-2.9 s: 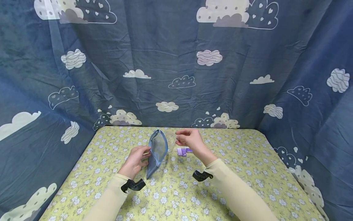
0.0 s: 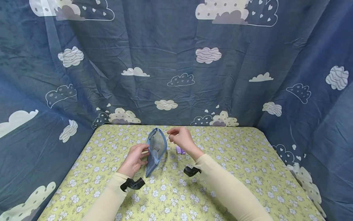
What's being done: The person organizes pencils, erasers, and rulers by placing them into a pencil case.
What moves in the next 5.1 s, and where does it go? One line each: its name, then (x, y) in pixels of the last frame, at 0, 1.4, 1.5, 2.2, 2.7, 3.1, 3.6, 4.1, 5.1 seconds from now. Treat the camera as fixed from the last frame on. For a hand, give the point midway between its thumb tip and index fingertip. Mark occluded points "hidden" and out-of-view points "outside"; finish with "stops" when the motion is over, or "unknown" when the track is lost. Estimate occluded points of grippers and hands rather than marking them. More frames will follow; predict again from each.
right hand: (174, 135) (190, 131) (192, 131) (200, 138) (199, 142) (198, 145) (197, 147) stops

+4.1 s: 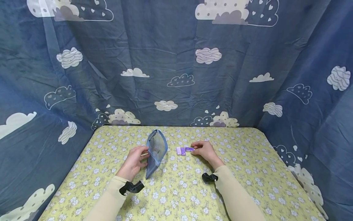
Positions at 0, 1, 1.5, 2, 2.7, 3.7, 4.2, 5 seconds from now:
dark purple eraser: (189, 149) (189, 149) (190, 149) (191, 147) (193, 145) (190, 139) (187, 137) (178, 136)
right hand: (197, 148) (197, 149) (197, 148) (198, 147) (200, 144) (198, 137) (195, 136) (186, 134)

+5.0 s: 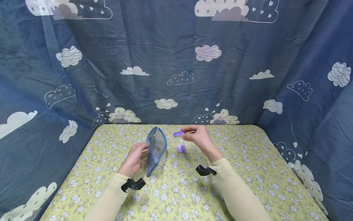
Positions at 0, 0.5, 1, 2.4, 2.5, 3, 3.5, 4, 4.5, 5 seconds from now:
dark purple eraser: (178, 134) (171, 134) (166, 137) (158, 148) (158, 148) (158, 149) (157, 154) stops
right hand: (187, 132) (180, 133) (174, 136) (166, 145) (166, 146) (166, 146) (167, 144) (171, 140) (177, 136) (184, 137)

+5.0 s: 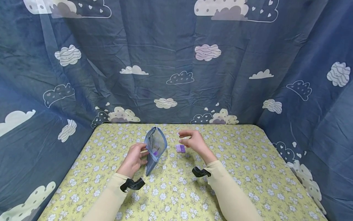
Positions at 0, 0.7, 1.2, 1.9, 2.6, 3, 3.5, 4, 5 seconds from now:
purple patterned eraser: (183, 149) (183, 149) (182, 148) (183, 148) (183, 148) (183, 148) (183, 147) (184, 146) (184, 141)
right hand: (184, 136) (188, 143) (188, 147) (187, 148) (187, 148) (187, 148) (187, 148) (189, 145) (189, 141)

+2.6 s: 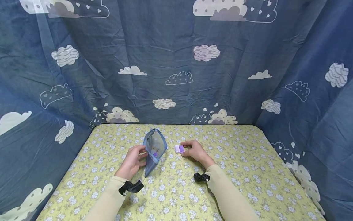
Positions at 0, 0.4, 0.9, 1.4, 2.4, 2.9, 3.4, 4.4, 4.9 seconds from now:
purple patterned eraser: (181, 149) (182, 149) (182, 148) (183, 146) (183, 142) (182, 140) (180, 139) (177, 138) (174, 139)
right hand: (186, 149) (186, 149) (186, 148) (188, 146) (188, 142) (188, 139) (187, 137) (183, 136) (179, 136)

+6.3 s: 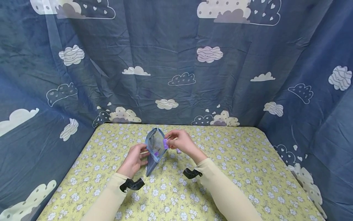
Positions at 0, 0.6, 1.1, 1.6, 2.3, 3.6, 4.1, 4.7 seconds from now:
purple patterned eraser: (165, 144) (162, 142) (159, 142) (156, 142) (155, 142) (154, 150) stops
right hand: (172, 140) (168, 138) (165, 138) (163, 138) (161, 138) (173, 131) (179, 131) (184, 135)

